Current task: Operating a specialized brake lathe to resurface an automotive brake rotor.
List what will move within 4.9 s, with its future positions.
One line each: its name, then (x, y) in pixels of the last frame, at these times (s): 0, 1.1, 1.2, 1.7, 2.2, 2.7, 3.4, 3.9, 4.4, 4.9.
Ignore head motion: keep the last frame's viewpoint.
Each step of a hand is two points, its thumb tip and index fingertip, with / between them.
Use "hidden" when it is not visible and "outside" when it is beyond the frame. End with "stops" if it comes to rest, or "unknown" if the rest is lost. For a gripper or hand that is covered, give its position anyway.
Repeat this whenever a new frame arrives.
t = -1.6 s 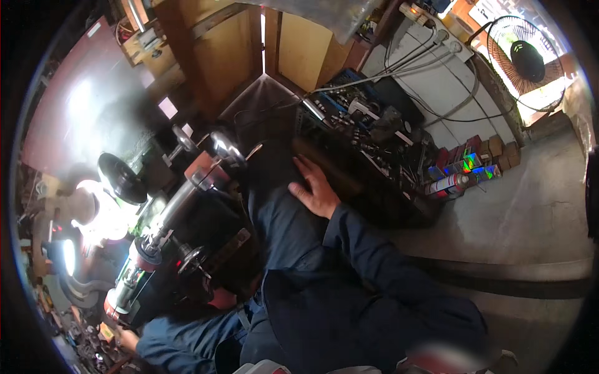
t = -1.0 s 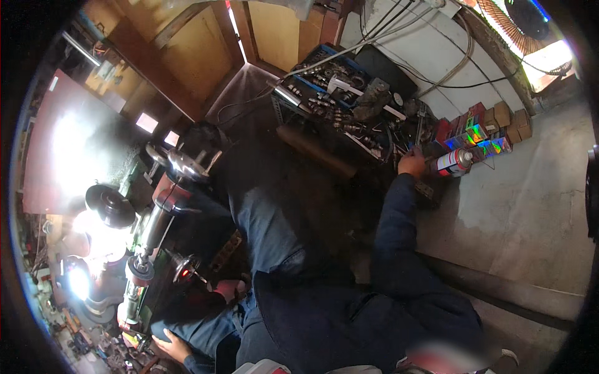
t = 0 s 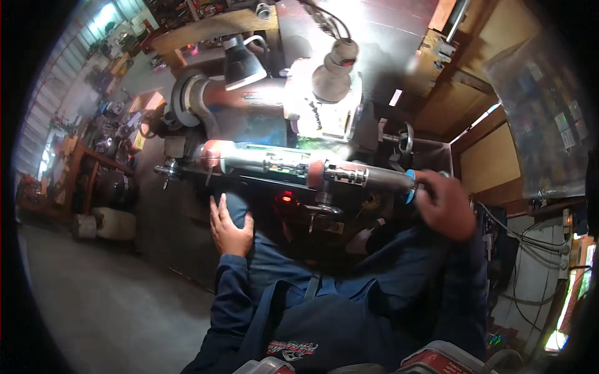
left hand: (247, 216)/(222, 195) (247, 219)/(226, 199) (248, 220)/(226, 199) (255, 215)/(235, 194) unknown
right hand: (421, 188)/(418, 181) (334, 143)/(333, 147) (334, 143)/(333, 145) (325, 139)/(319, 143) (329, 148)/(327, 148) (326, 144)/(329, 144) (328, 144)/(331, 143) (325, 144)/(328, 142) (340, 138)/(342, 136) (327, 144)/(328, 141)

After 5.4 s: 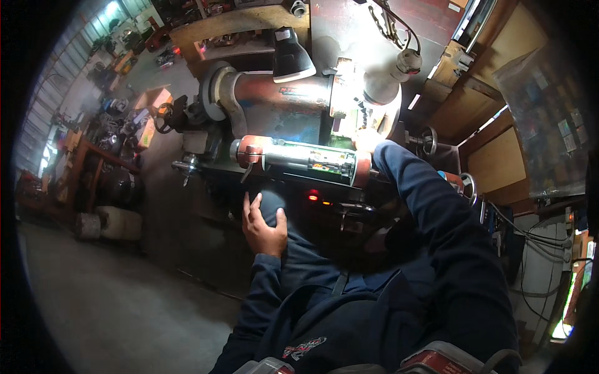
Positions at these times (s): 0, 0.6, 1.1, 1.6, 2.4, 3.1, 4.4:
flexible segmented coolant hose: (363, 113) (363, 113) hidden hidden hidden hidden (366, 88)
thin metal wrench: hidden (404, 149) (422, 277) (477, 294) hidden hidden hidden
left hand: (277, 211)/(257, 195) (268, 217)/(250, 202) (242, 193)/(223, 184) (242, 172)/(218, 168) (251, 169)/(225, 163) (258, 200)/(233, 184) (254, 225)/(229, 212)
right hand: (352, 144)/(352, 144) (421, 160)/(417, 153) (429, 281)/(430, 274) (474, 296)/(478, 303) (464, 319)/(464, 322) (451, 234)/(470, 230) (380, 108)/(384, 98)

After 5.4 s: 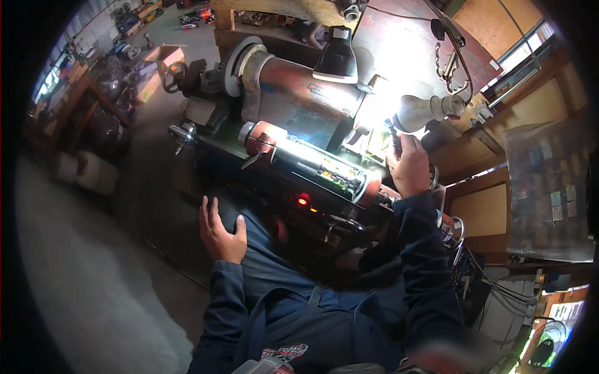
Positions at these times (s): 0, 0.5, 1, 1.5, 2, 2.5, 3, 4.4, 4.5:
flexible segmented coolant hose: (390, 126) (384, 128) (380, 127) (379, 124) (376, 114) (375, 106) (375, 115) (345, 81) (345, 80)
right hand: (391, 148)/(397, 134) (383, 146)/(389, 138) (387, 144)/(388, 138) (387, 141)/(386, 134) (386, 132)/(386, 129) (387, 130)/(388, 123) (377, 143)/(382, 139) (432, 200)/(436, 193) (432, 200)/(435, 193)

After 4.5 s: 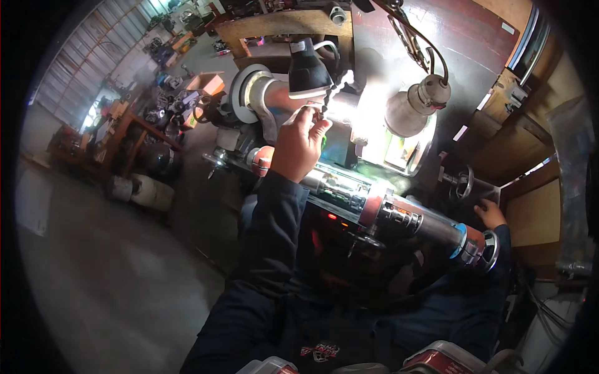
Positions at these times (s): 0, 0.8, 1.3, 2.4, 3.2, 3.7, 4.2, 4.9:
flexible segmented coolant hose: (332, 92) (339, 88) (337, 90) (333, 113) (337, 120) (348, 119) (341, 120) (341, 116)
left hand: (329, 119)/(322, 111) (327, 114)/(324, 104) (326, 114)/(323, 103) (344, 145)/(336, 142) (343, 151)/(335, 145) (345, 156)/(340, 149) (343, 153)/(337, 146) (340, 148)/(337, 141)
right hand: (476, 208)/(481, 200) (476, 210)/(483, 201) (478, 209)/(484, 199) (476, 206)/(473, 202) (479, 197)/(474, 197) (483, 196)/(480, 194) (375, 214)/(365, 205) (360, 212)/(354, 209)

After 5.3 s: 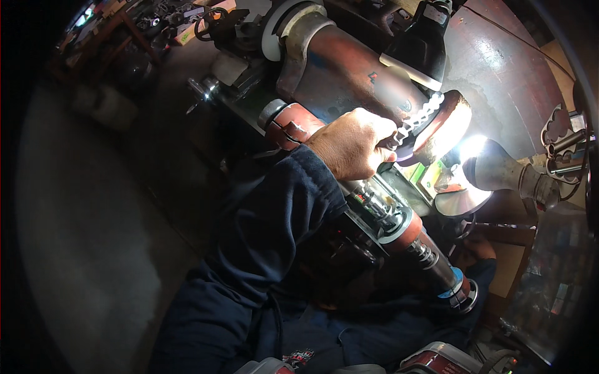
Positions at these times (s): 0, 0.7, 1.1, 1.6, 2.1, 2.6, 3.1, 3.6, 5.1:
flexible segmented coolant hose: (416, 120) (411, 117) (411, 117) (411, 117) (411, 117) (411, 117) (411, 117) (415, 114) (427, 135)
left hand: (391, 152)/(388, 139) (335, 67)/(330, 49) (359, 43)/(356, 31) (407, 67)/(404, 68) (399, 68)/(396, 72) (405, 61)/(406, 63) (352, 65)/(351, 60) (388, 137)/(383, 136) (399, 157)/(398, 150)
right hand: (436, 236)/(432, 229) (463, 260)/(467, 252) (460, 261)/(467, 252) (456, 255)/(463, 245) (457, 256)/(464, 244) (457, 252)/(465, 241) (472, 263)/(480, 253) (489, 271)/(487, 261) (487, 267)/(479, 259)

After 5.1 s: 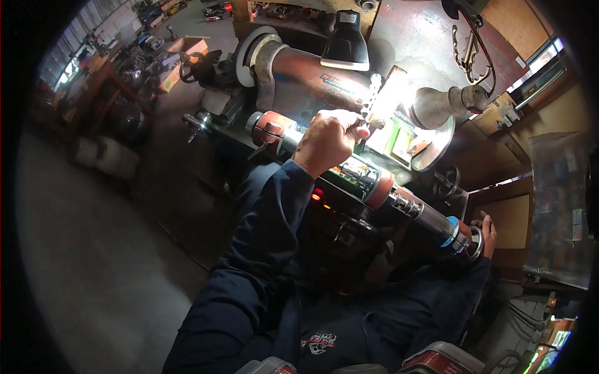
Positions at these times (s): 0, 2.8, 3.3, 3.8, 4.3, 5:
flexible segmented coolant hose: (369, 103) (358, 107) (360, 108) (361, 104) (369, 103) (382, 90)
left hand: (358, 129)/(357, 125) (353, 137)/(349, 131) (352, 137)/(347, 130) (353, 134)/(349, 129) (360, 131)/(359, 128) (383, 117)/(374, 111)

